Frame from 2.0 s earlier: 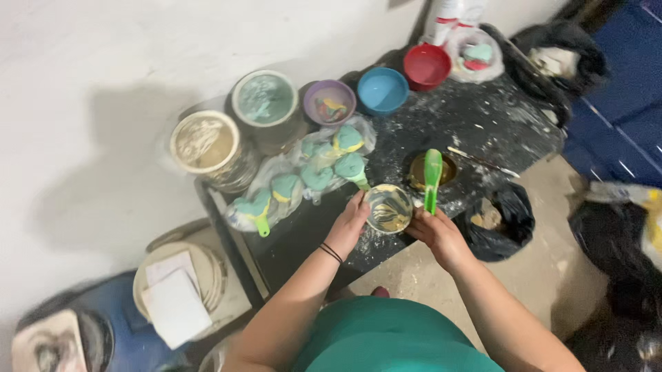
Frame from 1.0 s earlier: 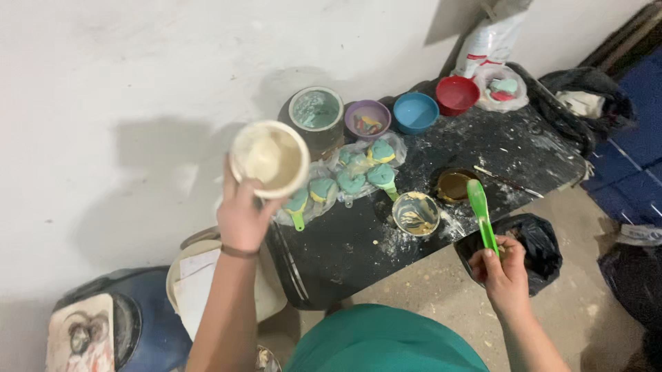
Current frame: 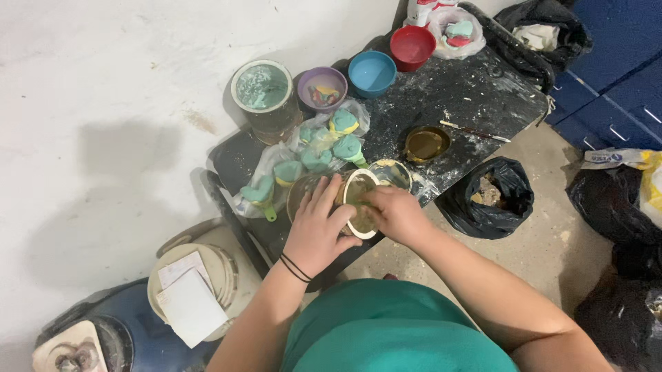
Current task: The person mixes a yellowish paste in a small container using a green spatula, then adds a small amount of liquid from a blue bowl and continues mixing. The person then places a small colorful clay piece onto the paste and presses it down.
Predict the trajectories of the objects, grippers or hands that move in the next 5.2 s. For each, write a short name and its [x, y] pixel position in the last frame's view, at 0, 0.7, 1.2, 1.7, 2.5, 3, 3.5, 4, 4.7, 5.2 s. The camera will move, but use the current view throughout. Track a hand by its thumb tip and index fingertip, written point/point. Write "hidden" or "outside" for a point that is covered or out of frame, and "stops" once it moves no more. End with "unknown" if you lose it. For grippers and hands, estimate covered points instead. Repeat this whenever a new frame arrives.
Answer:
green spatula: [377, 210] [372, 204] [405, 175] [406, 180] [373, 211] [372, 211] [407, 178] [415, 180] [371, 210] [375, 208]
white-rimmed jar of beige powder: [336, 204] [341, 196] [342, 186] [338, 184] [340, 203] [341, 202] [338, 192] [334, 189] [341, 203] [341, 200]
left hand: [359, 242]/[349, 213] [364, 231]/[352, 203] [357, 220]/[341, 194] [350, 218]/[334, 191] [369, 240]/[359, 215] [369, 238]/[356, 213] [362, 226]/[344, 205] [351, 223]/[333, 199] [371, 241]/[360, 217] [369, 236]/[357, 212]
right hand: [365, 207]/[360, 198] [386, 195]/[382, 196] [437, 168]/[432, 165] [433, 200]/[427, 194] [372, 213]/[368, 208] [389, 204]/[384, 203] [439, 174]/[434, 170] [438, 196]/[431, 187] [372, 215]/[368, 213] [393, 200]/[388, 198]

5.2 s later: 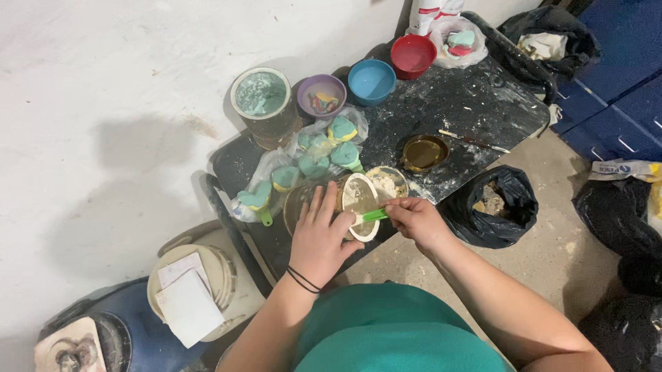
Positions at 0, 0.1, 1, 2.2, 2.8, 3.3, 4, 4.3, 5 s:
green spatula: [369, 216] [373, 213] [409, 184] [359, 213] [413, 176] [409, 185] [408, 185] [406, 190] [405, 175]
white-rimmed jar of beige powder: [334, 208] [335, 207] [331, 201] [330, 207] [329, 197] [324, 197] [330, 203] [332, 203] [332, 196]
left hand: [361, 245]/[349, 220] [359, 243]/[348, 218] [347, 237]/[330, 211] [355, 244]/[343, 219] [346, 232]/[327, 208] [335, 231]/[314, 209] [350, 238]/[332, 214] [352, 237]/[332, 213] [353, 230]/[334, 207]
right hand: [387, 208]/[382, 206] [392, 205]/[388, 201] [428, 189]/[422, 179] [380, 205]/[373, 203] [445, 175]/[440, 168] [423, 191]/[419, 181] [430, 180]/[427, 177] [430, 181]/[425, 181] [437, 168]/[429, 165]

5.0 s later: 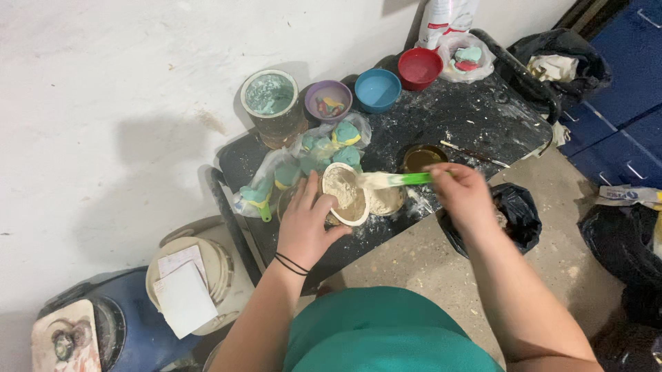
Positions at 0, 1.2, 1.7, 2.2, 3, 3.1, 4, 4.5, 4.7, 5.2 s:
green spatula: [401, 180] [400, 198] stops
white-rimmed jar of beige powder: [331, 196] [267, 198] [218, 134] [220, 140] stops
blue bowl: [378, 90] [378, 90] [378, 90] [378, 90] [384, 92] [395, 99] [401, 161] [396, 162] [396, 160] [404, 155]
left hand: [348, 230]/[331, 206] [281, 222]/[248, 217] [228, 151]/[202, 147] [289, 202]/[273, 186] [363, 209]/[358, 189] [362, 204]/[360, 183] [357, 214]/[350, 191] [358, 215]/[355, 195] [357, 213]/[353, 193] [355, 209]/[364, 190]
right hand: [433, 175]/[426, 172] [454, 213]/[453, 197] [448, 235]/[457, 222] [453, 185]/[454, 182] [389, 121]/[396, 110] [402, 128]/[410, 115] [423, 188]/[424, 180] [418, 187]/[416, 181] [416, 182]/[418, 183] [421, 179]/[425, 177]

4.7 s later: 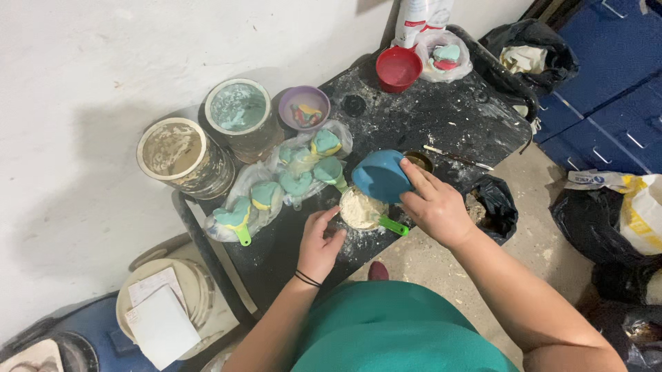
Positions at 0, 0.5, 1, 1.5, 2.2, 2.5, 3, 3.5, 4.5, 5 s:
green spatula: [387, 222] [387, 222] [387, 222] [387, 222] [387, 222] [387, 222] [395, 200] [385, 217] [384, 196] [380, 193]
blue bowl: [383, 177] [390, 170] [406, 167] [401, 132] [352, 91] stops
left hand: [343, 230]/[337, 208] [340, 225]/[348, 205] [345, 217]/[341, 217] [330, 215]/[330, 210] [332, 242]/[319, 221] [357, 237]/[329, 196] [373, 236]/[348, 183] [374, 232]/[349, 185] stops
right hand: [404, 196]/[406, 197] [409, 192]/[413, 189] [409, 197]/[419, 188] [402, 161]/[413, 151] [366, 121]/[367, 91] [396, 204]/[381, 173] [392, 209]/[391, 197] [378, 226]/[372, 219] [376, 206]/[372, 199] [373, 200]/[367, 195]

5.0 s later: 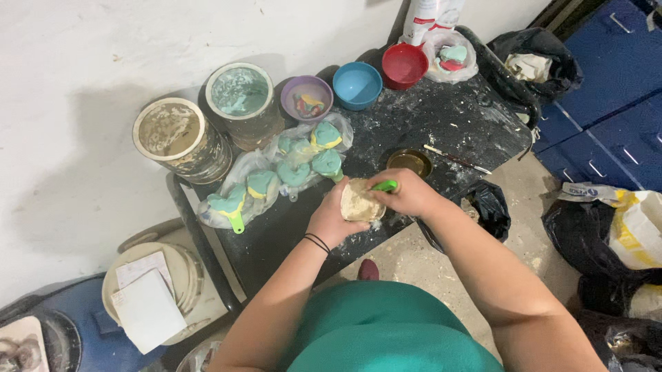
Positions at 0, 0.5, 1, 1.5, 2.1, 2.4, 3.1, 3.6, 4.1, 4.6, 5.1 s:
green spatula: [379, 187] [377, 192] [397, 196] [389, 208] stops
red bowl: [404, 65] [404, 65] [404, 65] [404, 65] [403, 63] [412, 67] [416, 170] [409, 179] [403, 177] stops
left hand: [369, 224]/[344, 178] [369, 220]/[350, 183] [375, 226]/[350, 171] [365, 224]/[344, 176] [351, 224]/[320, 191] [344, 233]/[317, 198] [354, 244]/[338, 207] [356, 247]/[343, 209] [347, 234]/[337, 197] [353, 248]/[344, 211] [354, 249]/[348, 217]
right hand: [371, 194]/[365, 189] [364, 200]/[364, 192] [381, 201]/[380, 194] [409, 194]/[395, 173] [401, 87]/[408, 81] [410, 95]/[417, 91] [419, 201]/[429, 191] [414, 209]/[424, 200] [408, 207]/[417, 197] stops

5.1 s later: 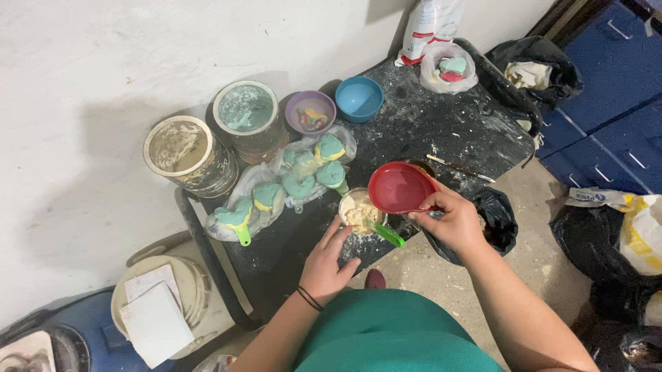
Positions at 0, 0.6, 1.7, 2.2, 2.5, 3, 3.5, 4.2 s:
green spatula: [384, 231] [384, 231] [384, 231] [384, 231] [393, 213] [390, 224] [391, 201] [392, 211]
red bowl: [401, 187] [406, 185] [403, 84] stops
left hand: [357, 260]/[350, 227] [358, 260]/[351, 227] [341, 256]/[325, 228] [371, 240]/[342, 190] [375, 240]/[351, 189] [376, 238]/[351, 191] stops
right hand: [411, 216]/[420, 207] [417, 215]/[426, 207] [401, 106]/[418, 103] [395, 235]/[377, 208] [387, 222]/[381, 208] [384, 226]/[381, 219] [384, 205]/[380, 202] [384, 218]/[380, 212]

